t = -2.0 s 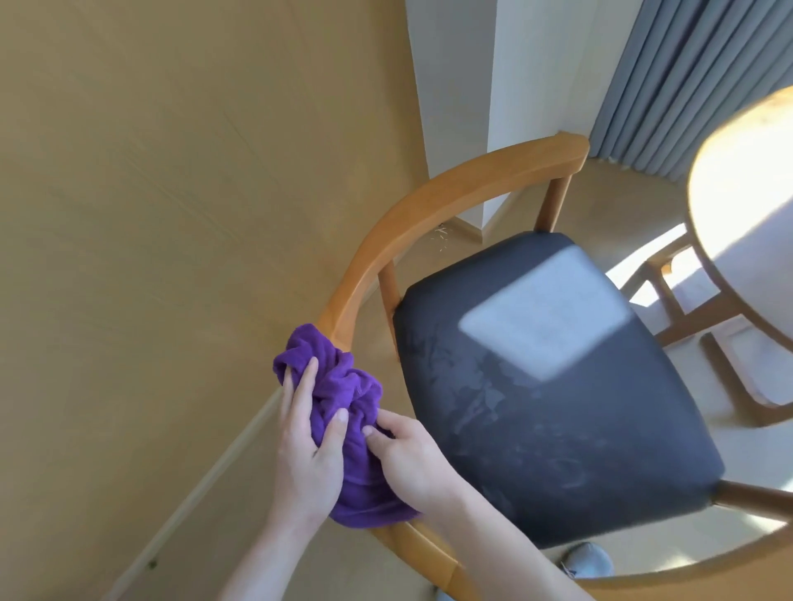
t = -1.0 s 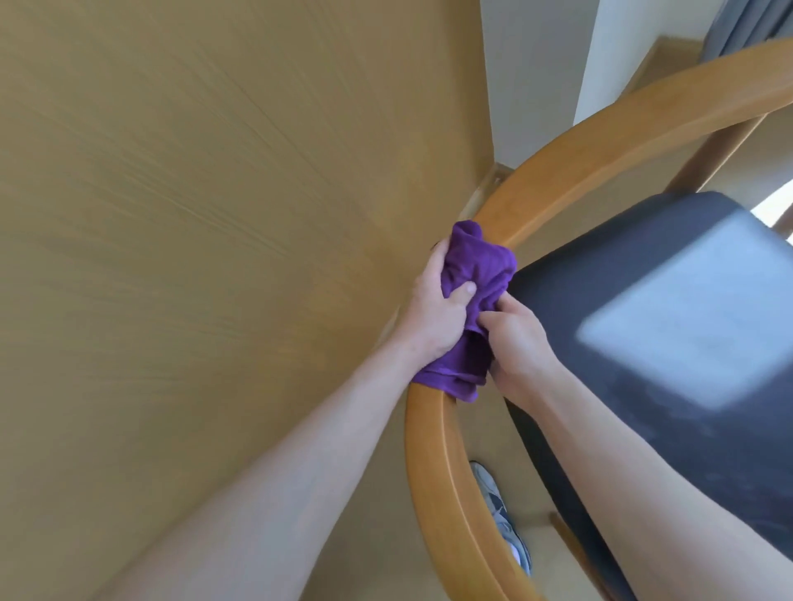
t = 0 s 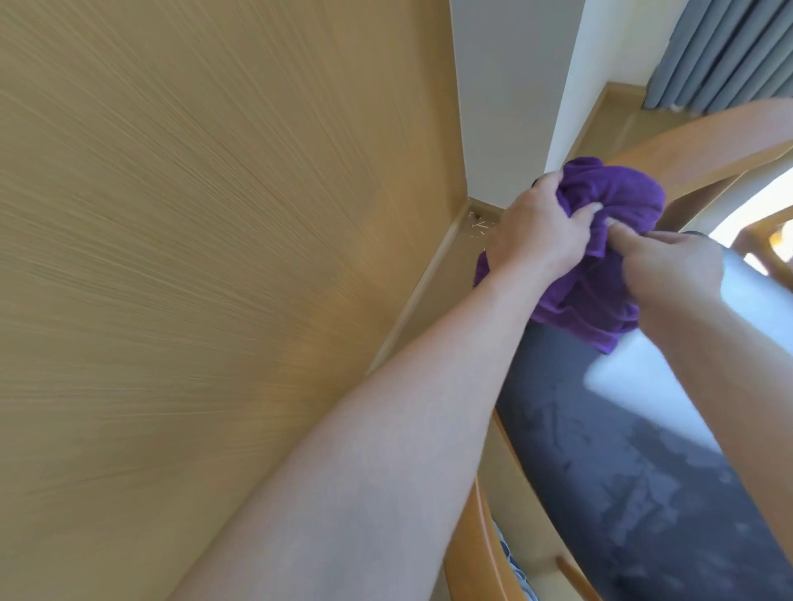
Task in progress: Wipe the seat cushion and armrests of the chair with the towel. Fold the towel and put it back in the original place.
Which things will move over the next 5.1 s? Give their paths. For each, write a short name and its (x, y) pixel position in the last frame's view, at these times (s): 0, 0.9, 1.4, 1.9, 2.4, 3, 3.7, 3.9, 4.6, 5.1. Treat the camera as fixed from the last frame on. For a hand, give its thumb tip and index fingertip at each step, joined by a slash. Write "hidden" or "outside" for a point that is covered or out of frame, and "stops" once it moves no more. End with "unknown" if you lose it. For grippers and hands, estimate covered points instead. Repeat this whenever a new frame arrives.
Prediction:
purple towel: (591, 257) (495, 357) (498, 593) outside outside hidden hidden hidden hidden hidden
left hand: (596, 198)/(563, 174) (486, 312)/(465, 323) (459, 535)/(450, 565) outside outside unknown
right hand: (601, 210)/(609, 238) (503, 326)/(507, 341) (506, 567)/(515, 576) outside outside unknown

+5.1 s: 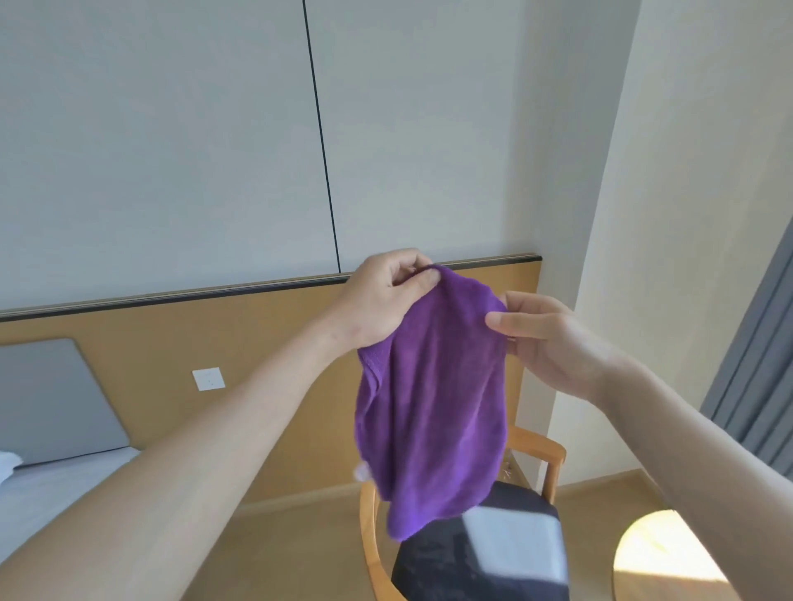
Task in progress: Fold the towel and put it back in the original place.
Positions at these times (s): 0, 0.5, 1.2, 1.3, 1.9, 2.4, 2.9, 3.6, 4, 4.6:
purple towel: (434, 397) (438, 410) (402, 400) (407, 389) (394, 362) (449, 368) (422, 409) (416, 343) (461, 351) (427, 357)
left hand: (431, 274)/(436, 290) (384, 288)/(354, 303) (363, 268)/(357, 269) (350, 258)/(345, 257) (313, 235)/(313, 238) (352, 273)/(356, 269) (434, 307)/(445, 275) (346, 177)/(385, 190) (440, 332)/(458, 314) (398, 323)/(407, 317)
right hand: (480, 326)/(475, 326) (471, 334)/(483, 316) (486, 364)/(475, 363) (485, 334)/(477, 346) (513, 274)/(506, 279) (515, 242)/(509, 233) (466, 285)/(420, 248) (474, 209)/(459, 202) (473, 188)/(466, 198) (457, 308)/(457, 308)

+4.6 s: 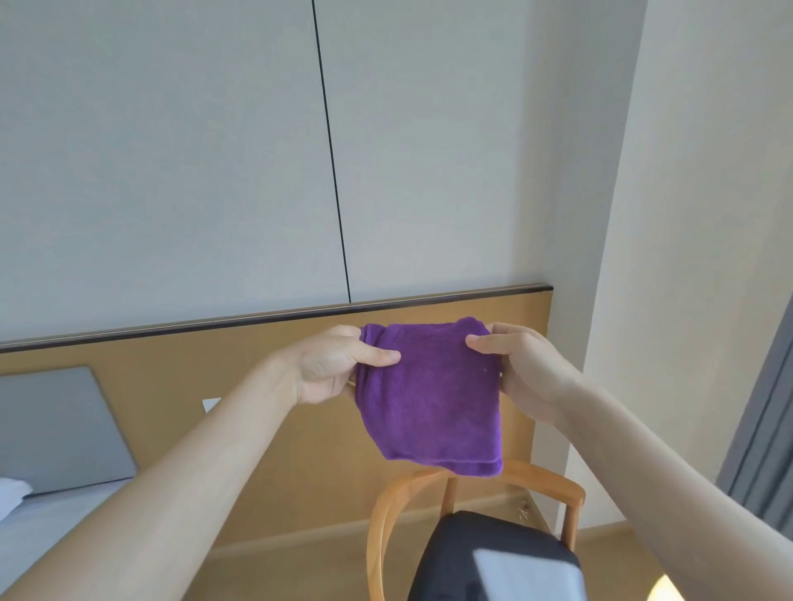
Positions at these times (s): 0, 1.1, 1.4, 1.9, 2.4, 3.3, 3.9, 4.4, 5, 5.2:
purple towel: (432, 397) (472, 407) (585, 501) hidden hidden hidden hidden hidden hidden hidden
left hand: (403, 361)/(412, 355) (434, 347)/(439, 350) (542, 425)/(552, 429) unknown
right hand: (463, 347)/(463, 347) (522, 350)/(512, 347) (658, 431)/(644, 430) unknown

